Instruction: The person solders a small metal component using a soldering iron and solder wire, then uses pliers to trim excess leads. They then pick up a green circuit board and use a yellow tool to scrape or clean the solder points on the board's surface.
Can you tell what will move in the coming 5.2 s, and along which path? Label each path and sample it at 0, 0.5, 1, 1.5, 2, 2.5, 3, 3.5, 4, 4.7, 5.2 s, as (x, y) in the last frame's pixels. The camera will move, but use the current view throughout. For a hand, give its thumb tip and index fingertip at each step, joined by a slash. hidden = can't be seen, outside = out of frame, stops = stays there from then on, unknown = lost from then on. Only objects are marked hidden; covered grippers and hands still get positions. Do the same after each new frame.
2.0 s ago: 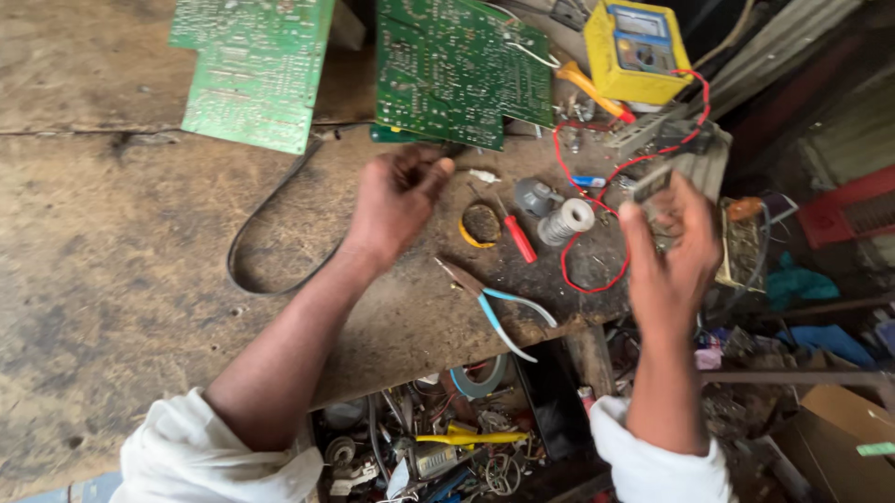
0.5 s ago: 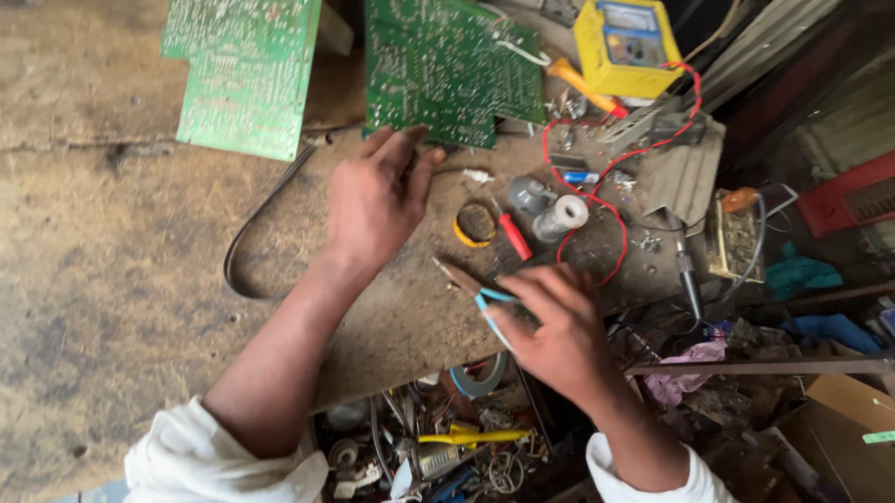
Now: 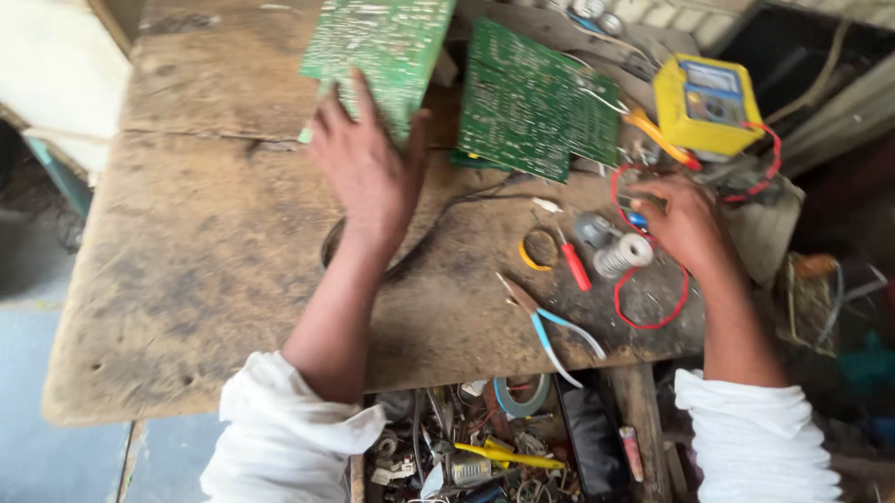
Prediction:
small grey metal component: (636, 200) (654, 200) (691, 226) (663, 222) (654, 212) stops
light green circuit board: (378, 59) (379, 66) (373, 38) (375, 36) (371, 64) (374, 73) (371, 47) (372, 47) (374, 51) (376, 65) (364, 190)
dark green circuit board with white wire: (531, 105) (531, 105) (531, 105) (531, 105) (531, 105) (531, 105) (538, 110) (539, 97) (539, 95) (505, 278) (497, 437)
left hand: (422, 110)/(349, 60) (408, 133)/(383, 84) (389, 94)/(367, 78) (385, 99)/(363, 81) (395, 109)/(376, 81) (395, 132)/(386, 98) (385, 105)/(373, 111) (386, 104)/(374, 107) (390, 116)/(376, 117) (381, 70)/(358, 89) unknown
right hand: (629, 199)/(631, 183) (648, 187)/(654, 176) (699, 220)/(702, 207) (659, 232)/(669, 198) (706, 246)/(721, 229) (653, 281)/(672, 265) (579, 155)/(583, 146) (570, 138)/(579, 130) (582, 142)/(595, 114) (588, 375)/(614, 322) outside/(580, 481)

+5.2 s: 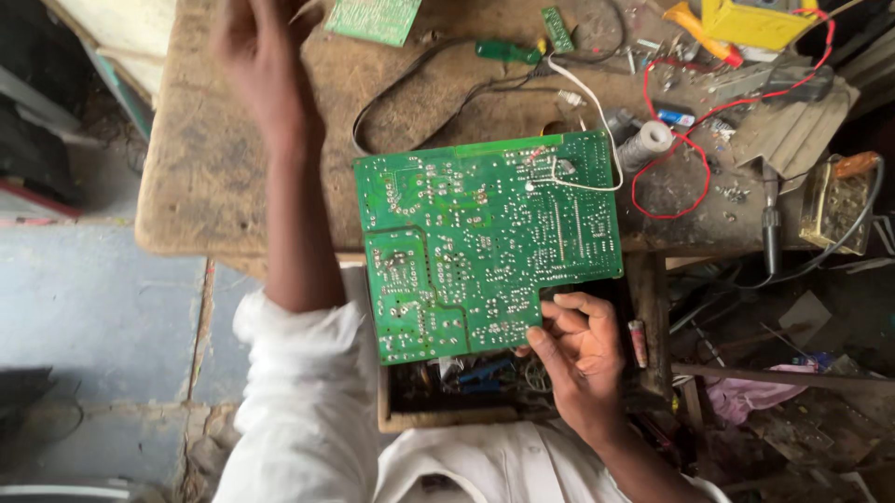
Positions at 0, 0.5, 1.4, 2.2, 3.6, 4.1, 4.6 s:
dark green circuit board with white wire: (482, 240) (447, 280) (417, 265) (451, 370) (442, 356) (459, 312) hidden
yellow toothbrush: (509, 309) (509, 309) (509, 309) hidden hidden hidden (562, 364)
right hand: (533, 332)/(556, 294) (487, 370)/(503, 337) (522, 308)/(554, 263) (532, 315)/(542, 280) (553, 370)/(554, 338) (532, 392)/(539, 382) (559, 392)/(563, 384)

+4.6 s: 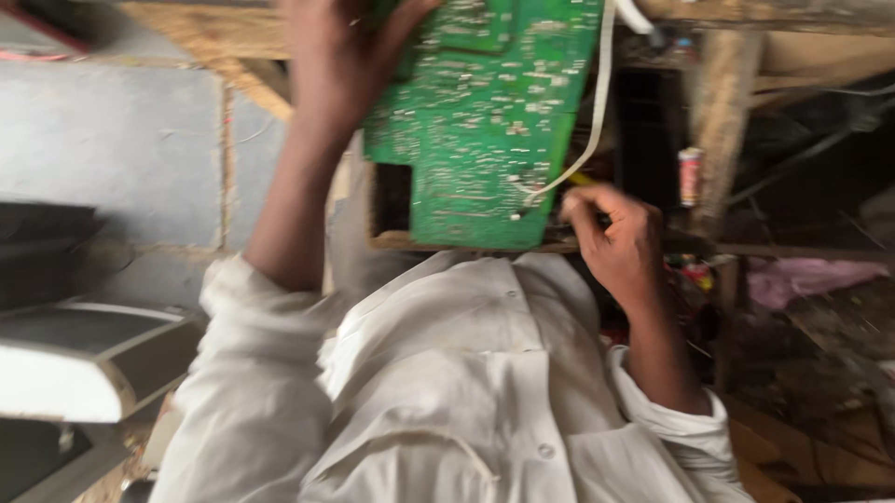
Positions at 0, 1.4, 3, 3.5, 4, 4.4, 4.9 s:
dark green circuit board with white wire: hidden (485, 79) (471, 107) stops
yellow toothbrush: (580, 180) (700, 239) (357, 222) (340, 222) (351, 218) (364, 213) (376, 215)
soldering iron: hidden hidden hidden hidden (742, 155) (583, 248) (576, 244)
right hand: (569, 202)/(576, 194) (739, 251)/(763, 243) (846, 88)/(880, 64) (830, 97)/(847, 84) (798, 281)/(806, 272) (638, 271)/(639, 266) (624, 266)/(630, 259)

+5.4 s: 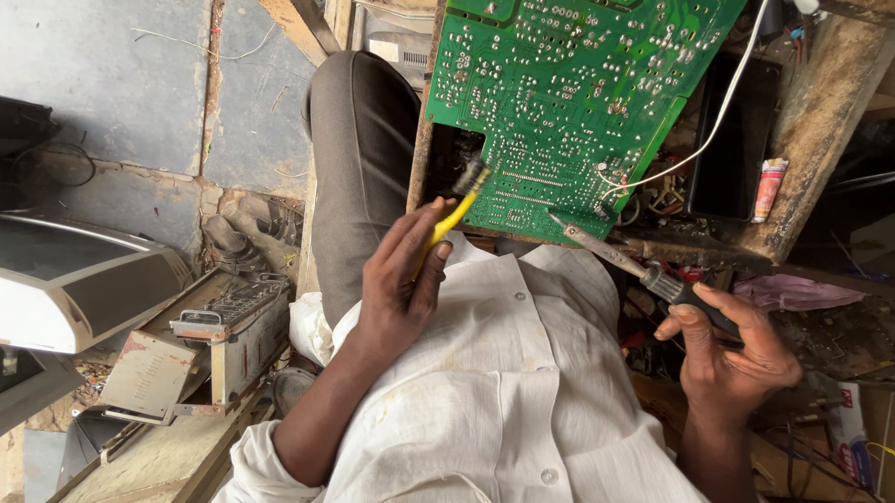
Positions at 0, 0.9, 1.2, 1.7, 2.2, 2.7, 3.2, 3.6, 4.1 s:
yellow toothbrush: (452, 217) (474, 219) (476, 222) (486, 225) (525, 219) (530, 225) (523, 228) (482, 205) (487, 205)
soldering iron: (653, 278) (657, 273) (656, 274) (654, 272) (650, 272) (653, 277) (698, 287) (645, 281) (641, 281)
left hand: (447, 246)/(440, 202) (459, 250)/(458, 204) (459, 253)/(457, 205) (466, 256)/(470, 206) (475, 279)/(509, 223) (472, 292)/(515, 232) (472, 297)/(497, 249) (456, 264)/(466, 200) (464, 262)/(477, 198)
right hand: (685, 300)/(696, 293) (692, 296)/(705, 287) (685, 295)/(705, 285) (684, 292)/(698, 281) (678, 291)/(691, 281) (688, 297)/(689, 288) (733, 319)/(730, 310) (678, 305)/(683, 297) (671, 306)/(678, 299)

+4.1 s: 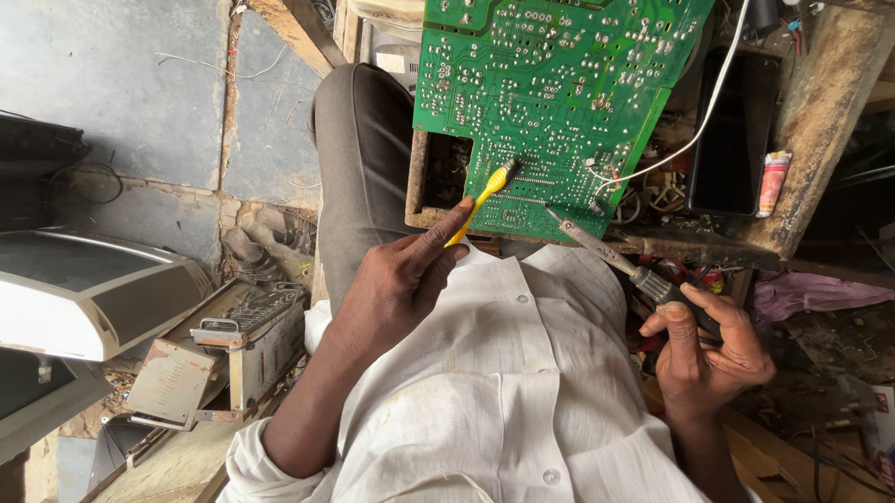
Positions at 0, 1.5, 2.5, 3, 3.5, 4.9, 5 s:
dark green circuit board with white wire: (550, 92) (550, 92) (550, 92) (560, 82) (545, 112) (549, 142) (549, 142)
yellow toothbrush: (478, 203) (506, 205) (465, 162) (490, 147) (502, 180) (474, 218) (482, 221)
soldering iron: (642, 277) (640, 273) (875, 307) (677, 183) (728, 236) (862, 290) (831, 308)
left hand: (458, 261)/(467, 196) (479, 262)/(489, 205) (473, 214)/(454, 186) (494, 194)/(488, 156) (497, 223)/(493, 177) (477, 265)/(463, 215) (482, 265)/(470, 216)
right hand: (673, 301)/(680, 293) (664, 297)/(682, 285) (838, 330)/(818, 325) (649, 220)/(657, 195) (687, 263)/(695, 243) outside (882, 352)/(878, 345)

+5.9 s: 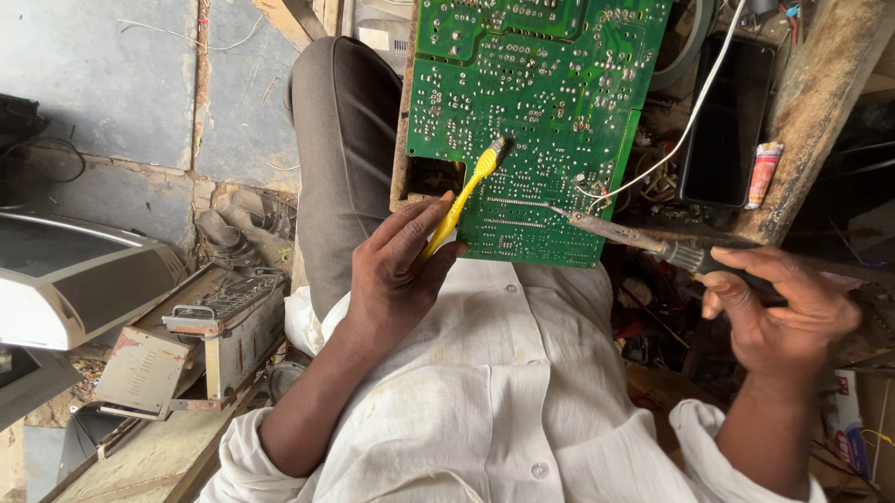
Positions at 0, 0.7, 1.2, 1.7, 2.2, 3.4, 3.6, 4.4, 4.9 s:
yellow toothbrush: (467, 193) (472, 200) (511, 214) (530, 273) (450, 169) (457, 181) (458, 186) (509, 213) (510, 238)
soldering iron: (673, 253) (662, 238) (657, 234) (720, 247) (659, 258) (637, 277) (633, 277) (634, 264) (733, 281)
left hand: (463, 247)/(450, 196) (463, 244)/(455, 195) (463, 274)/(495, 214) (469, 299)/(488, 271) (439, 226)/(437, 170) (450, 238)/(445, 192) (451, 239)/(444, 190) (466, 271)/(496, 213) (476, 288)/(497, 241)
right hand: (710, 265)/(719, 252) (699, 255)/(713, 233) (691, 249)/(705, 234) (777, 274)/(780, 264) (700, 270)/(705, 264) (671, 300)/(690, 291) (668, 303)/(688, 287) (674, 285)/(686, 276) (781, 321)/(782, 302)

